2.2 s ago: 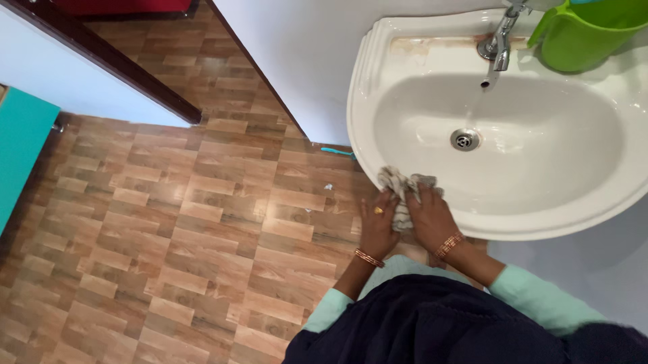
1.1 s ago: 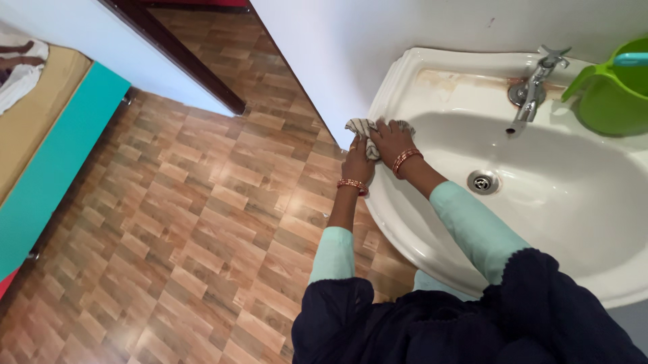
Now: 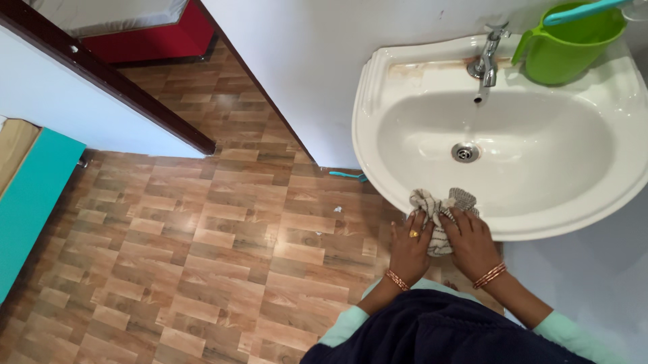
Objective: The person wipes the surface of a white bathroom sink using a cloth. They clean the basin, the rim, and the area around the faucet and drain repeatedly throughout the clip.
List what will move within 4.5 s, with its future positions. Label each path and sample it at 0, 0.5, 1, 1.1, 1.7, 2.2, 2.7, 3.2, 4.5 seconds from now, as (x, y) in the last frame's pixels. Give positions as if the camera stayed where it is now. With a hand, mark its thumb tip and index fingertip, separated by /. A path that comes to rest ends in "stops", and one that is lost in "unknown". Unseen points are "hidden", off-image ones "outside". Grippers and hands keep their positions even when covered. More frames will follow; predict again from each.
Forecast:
striped beige cloth: (437, 212) (431, 209) (455, 188) (456, 190) (468, 210) (476, 204) (492, 167) (522, 183) (506, 215)
left hand: (424, 246)/(431, 221) (432, 236)/(428, 209) (447, 208)/(438, 205) (445, 210)/(438, 207) (466, 228)/(459, 213) (468, 219)/(463, 216) (487, 210)/(488, 197) (516, 210)/(505, 204) (486, 237)/(496, 216)
right hand: (458, 240)/(442, 215) (449, 233)/(437, 208) (465, 205)/(462, 200) (467, 206)/(462, 200) (482, 220)/(480, 208) (490, 217)/(486, 213) (514, 200)/(499, 180) (538, 205)/(538, 194) (522, 247)/(523, 221)

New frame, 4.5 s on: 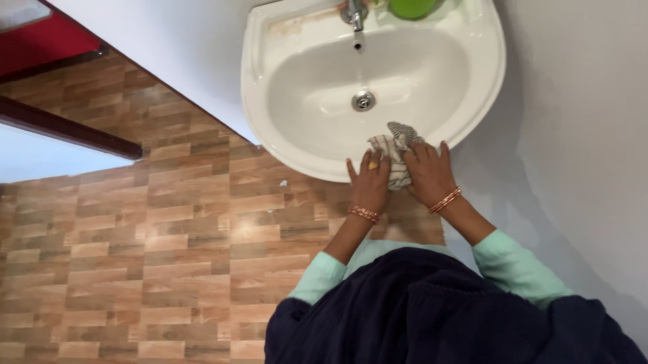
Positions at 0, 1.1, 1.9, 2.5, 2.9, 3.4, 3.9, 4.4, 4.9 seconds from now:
striped beige cloth: (396, 154) (342, 166) (261, 100) (274, 157) (331, 183) (290, 167) (262, 96) (261, 120) (326, 164)
left hand: (385, 178)/(388, 157) (358, 200)/(340, 176) (258, 121)/(256, 117) (283, 179)/(273, 169) (347, 206)/(327, 192) (302, 188)/(285, 174) (265, 124)/(253, 109) (270, 144)/(258, 126) (338, 190)/(326, 172)
right hand: (413, 179)/(408, 156) (361, 181)/(353, 171) (260, 120)/(252, 101) (286, 171)/(269, 158) (349, 194)/(327, 180) (303, 178)/(286, 164) (263, 115)/(250, 99) (278, 137)/(258, 119) (350, 182)/(325, 164)

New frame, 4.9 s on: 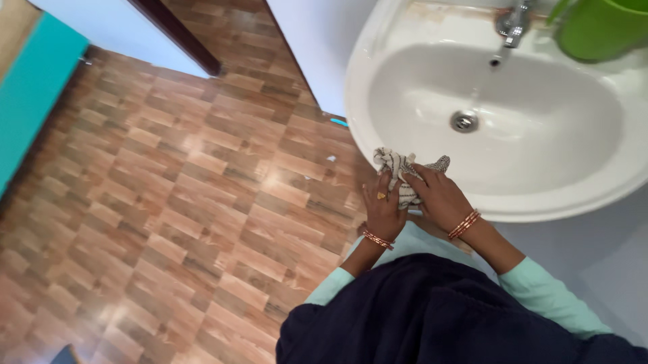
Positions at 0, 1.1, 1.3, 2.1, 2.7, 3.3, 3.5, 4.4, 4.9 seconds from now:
striped beige cloth: (405, 173) (354, 47) (370, 53) (394, 26) (371, 65) (373, 159) (390, 179) (383, 44) (395, 11)
left hand: (404, 204)/(400, 181) (349, 86)/(345, 60) (361, 78)/(357, 56) (376, 52)/(378, 40) (356, 97)/(355, 80) (373, 187)/(363, 165) (390, 210)/(380, 187) (378, 67)/(376, 49) (393, 33)/(393, 17)
right hand: (422, 203)/(406, 174) (359, 68)/(347, 43) (369, 74)/(357, 51) (380, 42)/(377, 26) (363, 90)/(355, 70) (388, 176)/(366, 163) (406, 202)/(384, 188) (390, 57)/(380, 38) (402, 22)/outside

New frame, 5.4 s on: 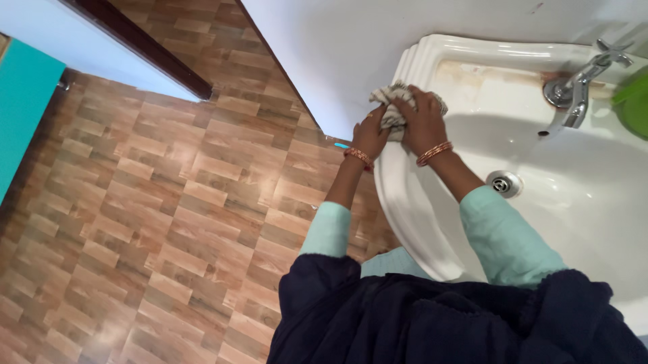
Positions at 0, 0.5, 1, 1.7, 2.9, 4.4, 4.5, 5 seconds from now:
striped beige cloth: (397, 107) (381, 167) (446, 257) (385, 116) (422, 226) (531, 271) (516, 270) (426, 264)
left hand: (387, 130)/(386, 106) (378, 186)/(378, 163) (441, 284)/(439, 257) (378, 137)/(382, 112) (419, 249)/(419, 226) (503, 287)/(521, 267) (489, 288)/(507, 269) (414, 292)/(419, 268)
right hand: (400, 127)/(395, 101) (405, 185)/(383, 166) (485, 279)/(451, 263) (408, 134)/(391, 109) (451, 243)/(424, 224) (552, 299)/(532, 272) (531, 304)/(517, 272) (439, 301)/(429, 270)

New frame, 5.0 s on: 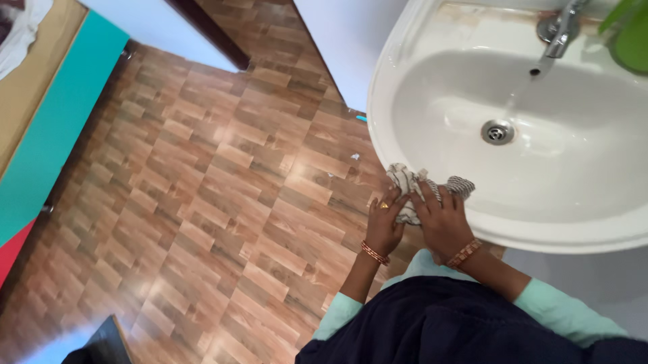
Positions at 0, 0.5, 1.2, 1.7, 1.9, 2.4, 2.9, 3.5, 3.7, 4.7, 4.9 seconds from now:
striped beige cloth: (415, 190) (393, 158) (495, 201) (423, 190) (391, 167) (392, 186) (369, 127) (415, 5) (418, 9) (359, 142) (355, 142)
left hand: (402, 219)/(409, 194) (384, 184)/(387, 158) (473, 225)/(485, 206) (407, 213)/(416, 191) (382, 194)/(387, 169) (389, 218)/(386, 191) (368, 155)/(366, 127) (412, 24)/(414, 5) (418, 25)/(418, 16) (360, 164)/(356, 138) (359, 165)/(350, 139)
right hand: (424, 225)/(416, 193) (404, 185)/(393, 155) (507, 237)/(494, 204) (436, 213)/(423, 186) (407, 187)/(391, 163) (408, 222)/(389, 187) (381, 149)/(370, 124) (422, 19)/outside (424, 26)/(421, 4) (377, 161)/(356, 138) (373, 165)/(356, 140)

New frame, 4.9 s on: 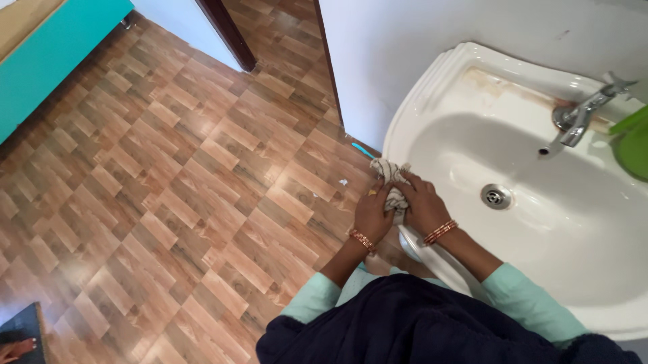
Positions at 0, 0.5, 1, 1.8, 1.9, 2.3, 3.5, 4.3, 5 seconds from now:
striped beige cloth: (394, 184) (437, 86) (462, 83) (407, 134) (400, 146) (391, 213) (413, 136) (438, 226) (453, 245)
left hand: (391, 207)/(391, 181) (429, 109)/(431, 85) (455, 97)/(460, 87) (400, 151)/(405, 130) (395, 165)/(399, 143) (392, 237)/(389, 211) (408, 156)/(412, 130) (434, 247)/(434, 219) (432, 259)/(448, 235)
right hand: (406, 210)/(395, 183) (443, 105)/(443, 82) (468, 96)/(468, 78) (416, 156)/(409, 132) (410, 170)/(402, 145) (415, 232)/(392, 212) (420, 158)/(414, 130) (455, 249)/(437, 220) (459, 271)/(455, 238)

